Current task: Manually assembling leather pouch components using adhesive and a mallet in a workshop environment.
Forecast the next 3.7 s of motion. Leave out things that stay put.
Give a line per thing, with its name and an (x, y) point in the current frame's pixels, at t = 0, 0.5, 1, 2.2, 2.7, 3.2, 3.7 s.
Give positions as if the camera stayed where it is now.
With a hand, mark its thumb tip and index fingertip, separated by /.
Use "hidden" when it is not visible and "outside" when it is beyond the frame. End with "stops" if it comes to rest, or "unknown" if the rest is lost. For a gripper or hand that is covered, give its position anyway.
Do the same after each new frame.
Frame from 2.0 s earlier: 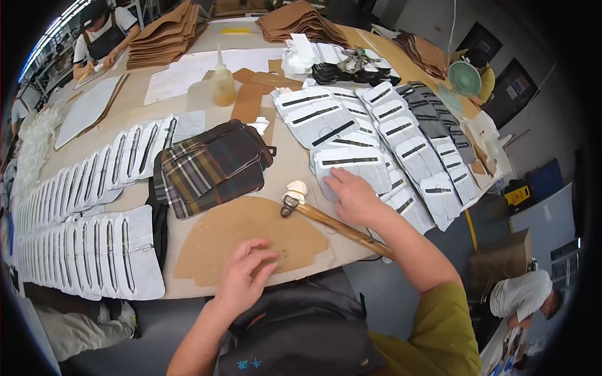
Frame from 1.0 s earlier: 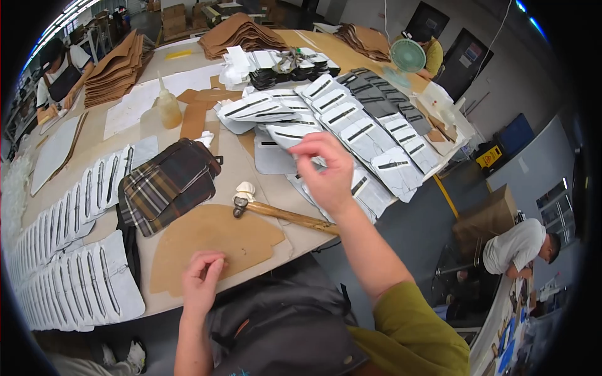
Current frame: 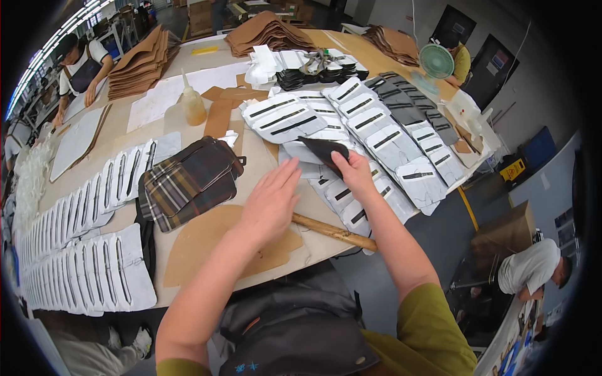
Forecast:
white-backed plaid pouch panel with slit: (325, 153) (391, 121) (304, 202) (246, 262) (236, 259) (230, 261) (229, 264)
left hand: (296, 196)/(297, 169) (308, 192)/(298, 170) (280, 199)/(292, 196) (265, 278)/(267, 265) (266, 261)/(255, 240) (266, 262)/(259, 257) (260, 262)/(255, 257)
right hand: (331, 154)/(325, 155) (425, 125)/(411, 117) (296, 246)/(279, 224) (239, 230)/(242, 234) (252, 234)/(257, 238) (247, 236)/(255, 233) (266, 250)/(259, 243)

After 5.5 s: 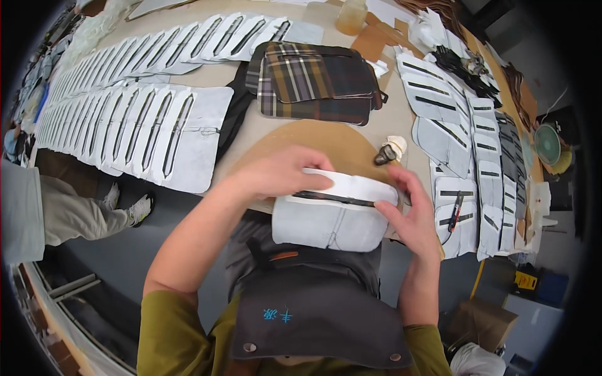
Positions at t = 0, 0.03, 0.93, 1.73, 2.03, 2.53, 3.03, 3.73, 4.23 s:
white-backed plaid pouch panel with slit: (332, 211) (332, 213) (339, 209) (335, 203) (334, 203) (334, 201) (320, 190) (321, 187) (327, 189)
left hand: (328, 184)/(328, 181) (332, 187)/(332, 182) (321, 195)/(317, 175) (292, 177)/(300, 182) (285, 172)/(294, 178) (282, 180)/(293, 178) (293, 169)/(308, 142) (297, 172)/(298, 161) (318, 184)/(324, 171)
right hand: (376, 196)/(383, 175) (376, 190)/(388, 163) (347, 186)/(354, 177) (314, 190)/(321, 186) (315, 191)/(321, 185) (317, 188)/(323, 188) (314, 170)/(322, 169) (335, 179)/(328, 171) (342, 186)/(339, 179)

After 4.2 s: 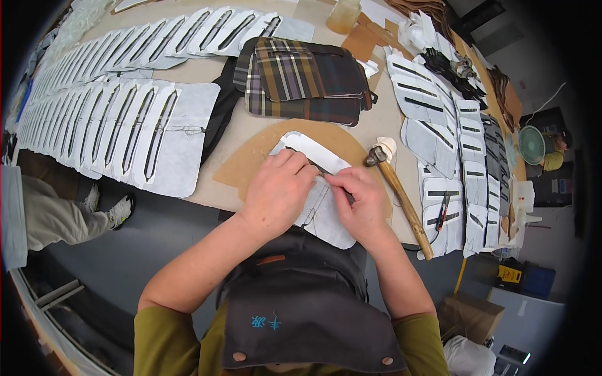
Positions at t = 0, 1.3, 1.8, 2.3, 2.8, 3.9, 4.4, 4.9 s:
white-backed plaid pouch panel with slit: (318, 191) (310, 192) (310, 194) (290, 183) stops
left hand: (309, 186)/(315, 172) (318, 198)/(323, 183) (310, 200)/(323, 187) (319, 210)/(331, 194) (319, 211)/(322, 202) (322, 214)/(325, 202) (321, 218)/(328, 204) (318, 219)/(321, 201)
right hand: (333, 188)/(330, 180) (341, 200)/(328, 187) (351, 211)/(339, 199) (347, 212)/(341, 198) (347, 213)/(339, 205) (348, 219)/(343, 214) (342, 222)/(336, 210) (337, 220)/(330, 203)

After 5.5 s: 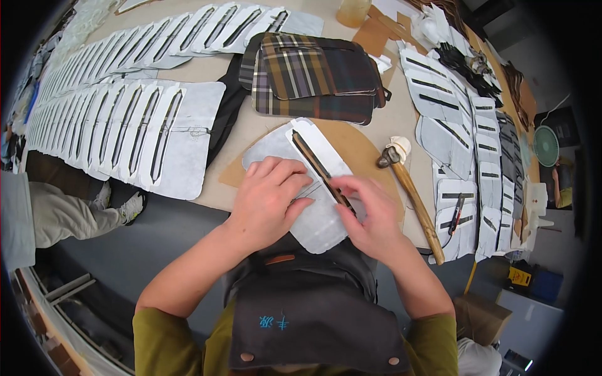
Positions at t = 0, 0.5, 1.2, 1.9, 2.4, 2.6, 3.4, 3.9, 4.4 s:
wooden-handled hammer with padded head: (416, 202) (416, 202) (416, 202) (416, 202) (416, 202) (416, 202) (363, 197) (407, 171) (419, 173)
left hand: (303, 202)/(309, 183) (303, 204)/(313, 182) (302, 203)/(312, 185) (303, 201)/(313, 186) (298, 199)/(308, 188) (300, 197)/(313, 185) (301, 197)/(302, 190) (302, 199)/(305, 192) (304, 194)/(299, 170)
right hand: (340, 207)/(334, 183) (331, 199)/(333, 163) (332, 199)/(332, 172) (337, 195)/(337, 171) (334, 196)/(319, 182) (366, 183)/(369, 165) (369, 206)/(370, 220) (401, 175)/(404, 179) (313, 154)/(302, 134)

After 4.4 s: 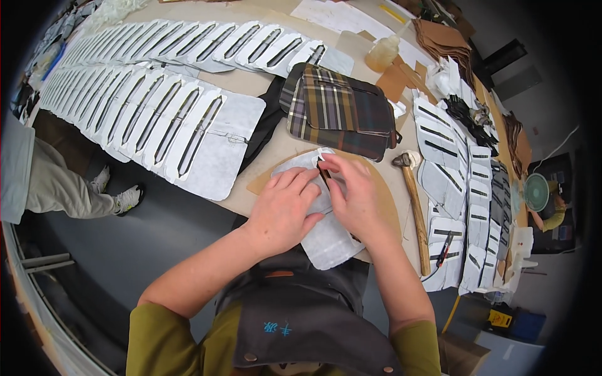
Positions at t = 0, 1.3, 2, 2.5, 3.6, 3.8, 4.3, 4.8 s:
white-backed plaid pouch panel with slit: (322, 209) (360, 200) (354, 202) (354, 200) (348, 204) stops
left hand: (316, 215)/(317, 193) (312, 201)/(323, 182) (310, 214)/(315, 195) (310, 215)/(310, 202) (311, 224)/(320, 213) (332, 239)/(343, 222) (329, 241)/(341, 226) (325, 241)/(337, 225)
right hand: (330, 181)/(325, 162) (375, 232)/(387, 207) (325, 219)/(329, 208) (339, 222)/(340, 214) (353, 235)/(349, 226) (351, 235)/(347, 226) (358, 245)/(350, 231) (372, 255)/(367, 241)

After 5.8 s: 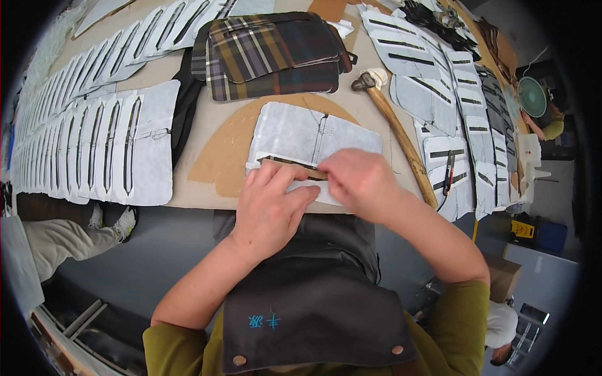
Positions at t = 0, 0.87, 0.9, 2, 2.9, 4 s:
wooden-handled hammer with padded head: (402, 136) (402, 136) (402, 136) (402, 136) (401, 127) (369, 182)
left hand: (305, 199)/(313, 192) (305, 200)/(315, 182) (304, 200)/(314, 182) (289, 205)/(292, 192) (259, 181)/(265, 168) (268, 190)/(258, 183)
right hand: (333, 176)/(329, 167) (344, 198)/(334, 178) (346, 199)/(334, 180) (329, 194)/(323, 167) (400, 141)/(407, 129) (370, 196)/(374, 210)

